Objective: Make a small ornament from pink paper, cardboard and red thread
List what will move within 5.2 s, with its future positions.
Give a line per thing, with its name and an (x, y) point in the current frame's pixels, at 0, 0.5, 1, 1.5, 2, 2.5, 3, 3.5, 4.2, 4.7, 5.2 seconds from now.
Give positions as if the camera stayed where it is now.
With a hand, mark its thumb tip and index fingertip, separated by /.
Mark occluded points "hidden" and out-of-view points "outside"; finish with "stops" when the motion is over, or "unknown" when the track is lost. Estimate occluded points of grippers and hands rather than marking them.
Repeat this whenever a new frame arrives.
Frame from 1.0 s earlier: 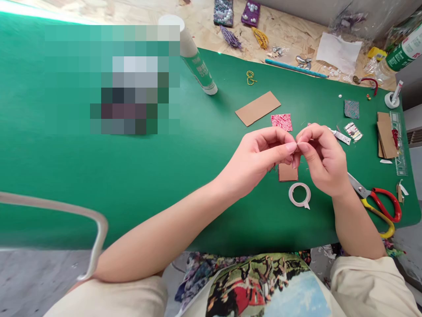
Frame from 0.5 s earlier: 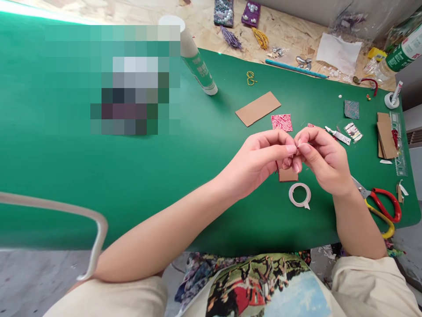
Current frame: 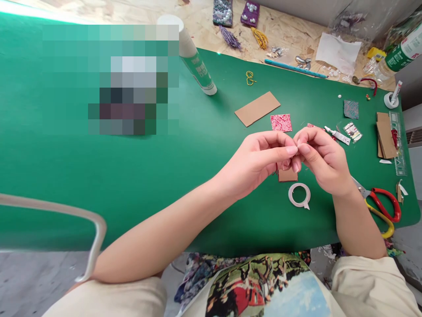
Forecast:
left hand: (310, 154)/(295, 158) (301, 147)/(294, 154) (311, 147)/(296, 157) (311, 144)/(297, 153) (314, 144)/(296, 154) (309, 144)/(299, 152) (306, 145)/(296, 153) (313, 149)/(296, 154) (301, 148)/(295, 155) (316, 146)/(297, 155) (315, 149)/(300, 156)

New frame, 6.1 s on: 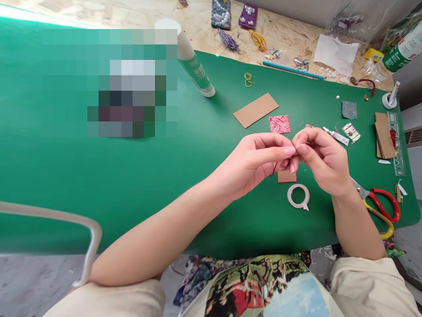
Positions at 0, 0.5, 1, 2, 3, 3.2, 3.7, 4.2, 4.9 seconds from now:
left hand: (308, 152)/(293, 160) (308, 151)/(294, 161) (299, 150)/(293, 159) (292, 152)/(293, 157) (300, 157)/(289, 159) (297, 155)/(289, 159) (305, 155)/(291, 159) (309, 151)/(291, 156) (319, 148)/(293, 151)

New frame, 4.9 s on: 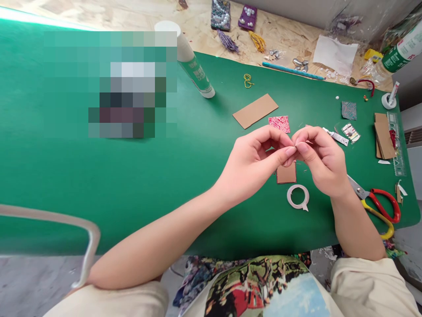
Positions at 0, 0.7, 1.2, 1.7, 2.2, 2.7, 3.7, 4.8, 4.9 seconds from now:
red thread: (290, 156) (292, 149) (291, 147) (291, 147) (289, 146) (289, 146) (284, 153) stops
small gold metal charm: hidden hidden hidden hidden (300, 150) (300, 150) (303, 139) (299, 144) (299, 144)
left hand: (318, 149)/(292, 152) (306, 147)/(283, 135) (306, 147)/(283, 135) (299, 147)/(282, 135) (293, 147)/(282, 134) stops
right hand: (296, 142)/(295, 148) (294, 142)/(292, 150) (292, 142)/(293, 149) (300, 139)/(299, 145) (309, 149)/(307, 146) (308, 148)/(306, 152) (293, 145)/(301, 137) (286, 163)/(298, 141) (286, 165)/(298, 142)

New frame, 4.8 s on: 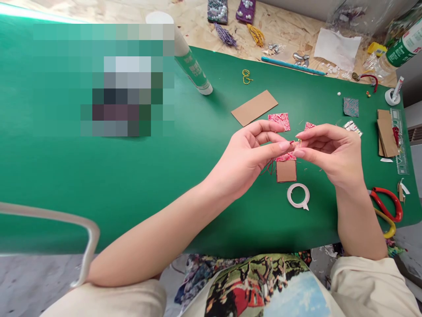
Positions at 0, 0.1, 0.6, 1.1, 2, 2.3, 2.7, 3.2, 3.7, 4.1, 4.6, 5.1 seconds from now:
red thread: (284, 151) (284, 152) (284, 152) (286, 151) (291, 149) (291, 143) stops
small gold metal charm: (299, 142) (299, 142) (298, 144) (298, 144) (295, 143) (302, 135) (307, 125) (293, 133) (292, 135) (291, 136) (292, 136) (293, 133)
left hand: (295, 145)/(282, 132) (295, 145)/(282, 133) (297, 146)/(281, 132) (300, 145)/(282, 133) (308, 150)/(280, 131) (306, 141)/(285, 135) (309, 141)/(288, 138) (306, 143)/(281, 130) (301, 144)/(281, 130) (307, 146)/(279, 132) (304, 146)/(280, 131) (306, 141)/(276, 129)
right hand: (286, 161)/(298, 139) (286, 163)/(299, 140) (286, 161)/(297, 141) (285, 160)/(295, 141) (286, 157)/(293, 139) (293, 142)/(302, 131) (301, 132)/(306, 133) (295, 139)/(294, 136) (294, 143)/(296, 137) (291, 145)/(296, 139) (293, 141)/(295, 139) (297, 133)/(293, 134)

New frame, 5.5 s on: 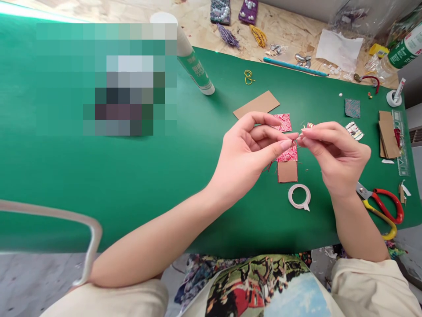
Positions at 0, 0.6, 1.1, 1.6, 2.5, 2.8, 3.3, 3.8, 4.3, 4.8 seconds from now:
small gold metal charm: (306, 127) (312, 126) (310, 132) (308, 137) (299, 143) stops
left hand: (305, 139)/(277, 127) (306, 141)/(278, 128) (302, 141)/(278, 128) (304, 141)/(278, 127) (302, 147)/(276, 127) stops
right hand: (302, 138)/(300, 135) (305, 134)/(311, 131) (305, 131)/(305, 129) (306, 134)/(309, 140) (301, 137)/(300, 143) (299, 138)/(301, 143) (300, 137)/(301, 143) (299, 136)/(301, 143) (300, 136)/(300, 143) (298, 141)/(296, 146)

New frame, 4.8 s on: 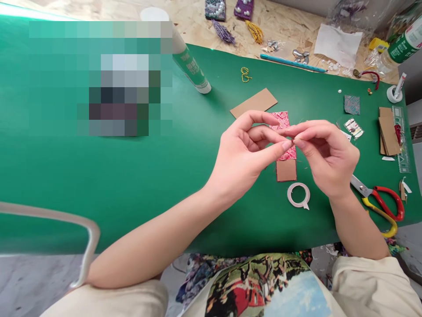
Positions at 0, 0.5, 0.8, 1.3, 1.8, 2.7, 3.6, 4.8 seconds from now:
red thread: (292, 142) (288, 137) (281, 140) (275, 141) (273, 145) (272, 144) (272, 143) (269, 143)
small gold metal charm: (294, 140) (293, 132) (293, 132) (294, 135) (291, 130) (294, 130) (294, 133) (293, 134)
left hand: (303, 143)/(275, 127) (293, 137)/(268, 124) (290, 136)/(268, 125) (289, 140)/(275, 125) (288, 146)/(289, 132) (290, 147)/(285, 128) (285, 145)/(283, 127) (288, 146)/(288, 126)
right hand: (296, 139)/(293, 144) (293, 144)/(287, 143) (292, 141)/(289, 143) (293, 141)/(295, 144) (292, 140)/(291, 136) (293, 141)/(286, 141) (295, 146)/(283, 143) (294, 145)/(280, 145)

